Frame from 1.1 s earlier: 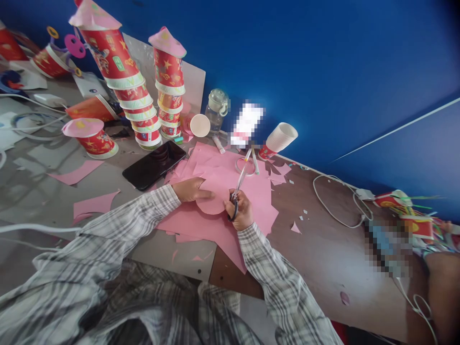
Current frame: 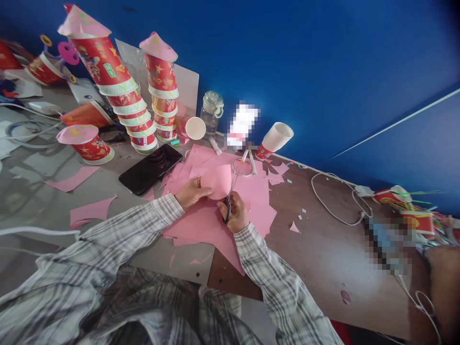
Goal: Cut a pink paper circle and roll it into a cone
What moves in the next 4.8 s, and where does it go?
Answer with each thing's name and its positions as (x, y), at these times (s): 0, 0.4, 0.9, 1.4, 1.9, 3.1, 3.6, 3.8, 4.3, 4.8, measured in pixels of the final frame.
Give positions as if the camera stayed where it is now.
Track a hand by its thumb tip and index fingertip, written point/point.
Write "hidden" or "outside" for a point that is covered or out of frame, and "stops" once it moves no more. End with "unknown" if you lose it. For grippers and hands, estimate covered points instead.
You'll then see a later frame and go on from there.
pink paper circle: (217, 182) (213, 178) (217, 178) (214, 178) (216, 180) (215, 182) (213, 181) (212, 178) (208, 177) (207, 177)
left hand: (215, 191)/(212, 188) (211, 180)/(207, 181) (211, 178)/(206, 178) (211, 179)/(208, 177) (214, 183)/(213, 176) (212, 183)/(211, 181) (210, 181)/(208, 178) (208, 179)/(207, 177) (204, 174)/(202, 175) (204, 174)/(202, 175)
right hand: (208, 203)/(223, 197) (208, 203)/(221, 196) (214, 200)/(223, 197) (213, 199)/(219, 198) (215, 197)/(223, 204) (212, 197)/(223, 202) (210, 197)/(221, 199) (209, 198)/(221, 199) (206, 201)/(218, 201) (206, 201)/(219, 201)

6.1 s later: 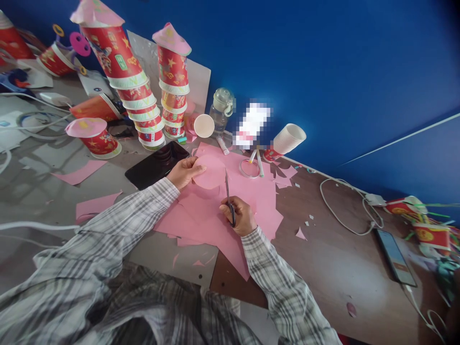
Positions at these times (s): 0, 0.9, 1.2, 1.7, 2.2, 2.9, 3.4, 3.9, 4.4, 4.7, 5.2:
black-handled scissors: (229, 199) (227, 201) (228, 200) (227, 200) (228, 199) (227, 200) (227, 199) (230, 199) (242, 194) (240, 196) (249, 195)
pink paper circle: (209, 172) (207, 172) (205, 170) (206, 173) (207, 176) (207, 181) (207, 180) (212, 191) (217, 202) (218, 202) (227, 194)
right hand: (210, 205)/(222, 206) (209, 208)/(222, 208) (210, 206)/(223, 208) (210, 208)/(222, 207) (210, 207)/(222, 207) (208, 208)/(222, 209) (209, 208)/(222, 207) (213, 203)/(223, 203) (221, 200)/(231, 195) (218, 202)/(231, 198) (231, 197)/(239, 193)

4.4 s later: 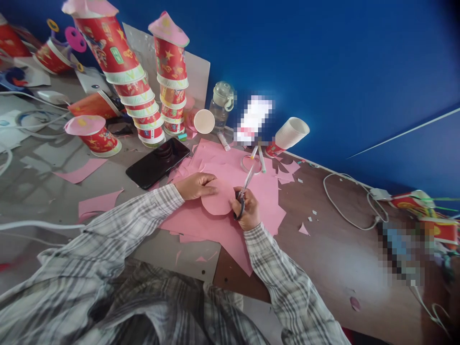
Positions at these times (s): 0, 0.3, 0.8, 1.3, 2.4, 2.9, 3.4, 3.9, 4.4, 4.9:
black-handled scissors: (244, 191) (242, 192) (250, 191) (240, 193) (237, 195) (236, 194) stops
pink paper circle: (218, 198) (220, 199) (229, 190) (221, 176) (220, 178) (220, 178) (219, 178) (219, 177) stops
left hand: (220, 192)/(217, 190) (224, 191)/(226, 182) (227, 194)/(230, 190) (218, 179)/(219, 172) (218, 180)/(218, 179) stops
right hand: (223, 197)/(232, 192) (220, 199)/(233, 195) (232, 193)/(241, 189) (219, 199)/(230, 193) (220, 198)/(227, 198) (220, 197)/(228, 199) (220, 196)/(228, 199) (219, 196)/(227, 199) stops

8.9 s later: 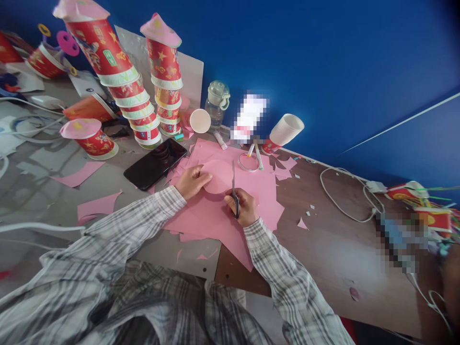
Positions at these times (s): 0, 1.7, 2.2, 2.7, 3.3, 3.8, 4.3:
black-handled scissors: (234, 191) (232, 192) (235, 191) (251, 190) (234, 191) (268, 180) (243, 189)
pink paper circle: (217, 176) (215, 175) (214, 174) (213, 173) (212, 171) (210, 167) (211, 171)
right hand: (215, 195)/(227, 196) (215, 195)/(225, 199) (218, 195)/(227, 195) (231, 192)/(238, 182) (221, 193)/(229, 183) (257, 174)/(256, 182) (234, 190)/(236, 191)

